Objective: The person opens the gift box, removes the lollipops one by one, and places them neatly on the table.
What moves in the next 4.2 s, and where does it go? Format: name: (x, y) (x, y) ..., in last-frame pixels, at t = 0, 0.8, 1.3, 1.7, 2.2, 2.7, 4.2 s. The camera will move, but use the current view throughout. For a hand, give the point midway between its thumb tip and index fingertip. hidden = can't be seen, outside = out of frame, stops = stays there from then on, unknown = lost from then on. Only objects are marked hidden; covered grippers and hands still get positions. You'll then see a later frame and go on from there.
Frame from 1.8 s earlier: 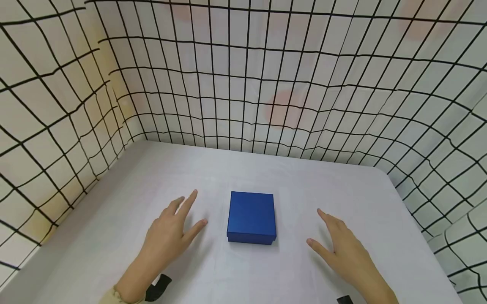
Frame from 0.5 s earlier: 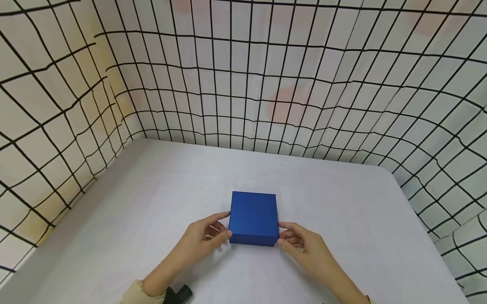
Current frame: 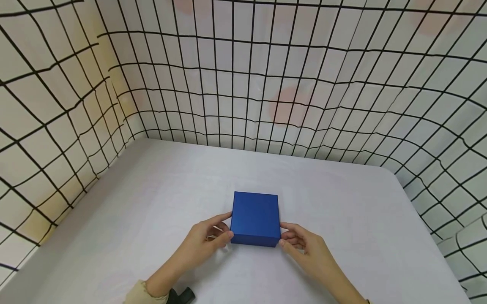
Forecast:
blue gift box lid: (256, 216) (259, 217) (260, 217) (260, 216) (260, 212) (247, 208) (174, 202)
left hand: (237, 224) (241, 224) (242, 224) (242, 223) (241, 220) (225, 214) (151, 207)
right hand: (282, 232) (285, 234) (286, 233) (286, 232) (287, 228) (275, 224) (204, 211)

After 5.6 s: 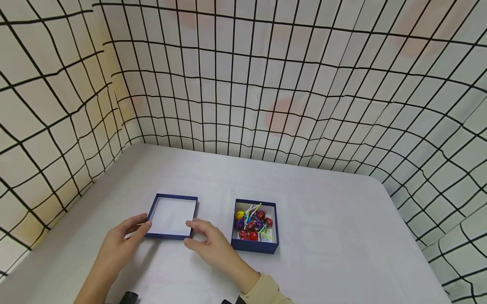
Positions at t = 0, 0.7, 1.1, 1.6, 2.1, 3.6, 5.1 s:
purple lollipop with white stick: (240, 225) (240, 225) (240, 225) (240, 225) (240, 225) (239, 230) (288, 212)
left hand: (154, 217) (151, 218) (171, 214) (207, 218) (229, 226) (237, 228) (238, 229)
right hand: (188, 232) (192, 237) (214, 234) (257, 204) (263, 203) (255, 212) (313, 213)

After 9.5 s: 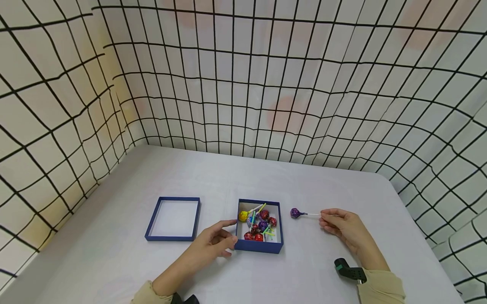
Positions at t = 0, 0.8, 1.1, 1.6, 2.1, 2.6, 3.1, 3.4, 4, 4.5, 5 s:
red lollipop with green stick: (248, 236) (248, 236) (248, 236) (248, 236) (248, 236) (248, 236) (248, 236) (248, 237) (245, 230) (246, 224) (250, 220)
right hand: (323, 213) (314, 203) (299, 199) (277, 200) (264, 205) (258, 210) (257, 214) (258, 215) (260, 213) (264, 210) (269, 206)

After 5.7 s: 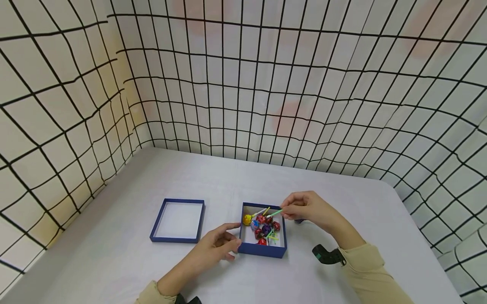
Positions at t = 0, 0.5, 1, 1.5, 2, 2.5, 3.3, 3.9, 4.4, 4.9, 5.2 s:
red lollipop with green stick: (261, 220) (270, 217) (284, 215) (298, 217) (299, 224) stops
right hand: (285, 209) (296, 208) (310, 209) (323, 215) (325, 221) (324, 227) (322, 229) (322, 228) (324, 228) (322, 216) (312, 210)

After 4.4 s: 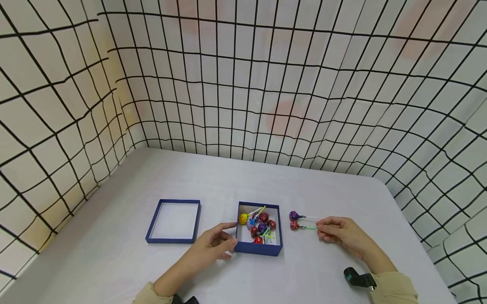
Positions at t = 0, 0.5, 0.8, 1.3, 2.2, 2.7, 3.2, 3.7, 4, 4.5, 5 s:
right hand: (319, 225) (317, 213) (307, 208) (290, 204) (276, 206) (272, 206) (270, 207) (268, 209) (266, 212) (263, 217) (263, 218)

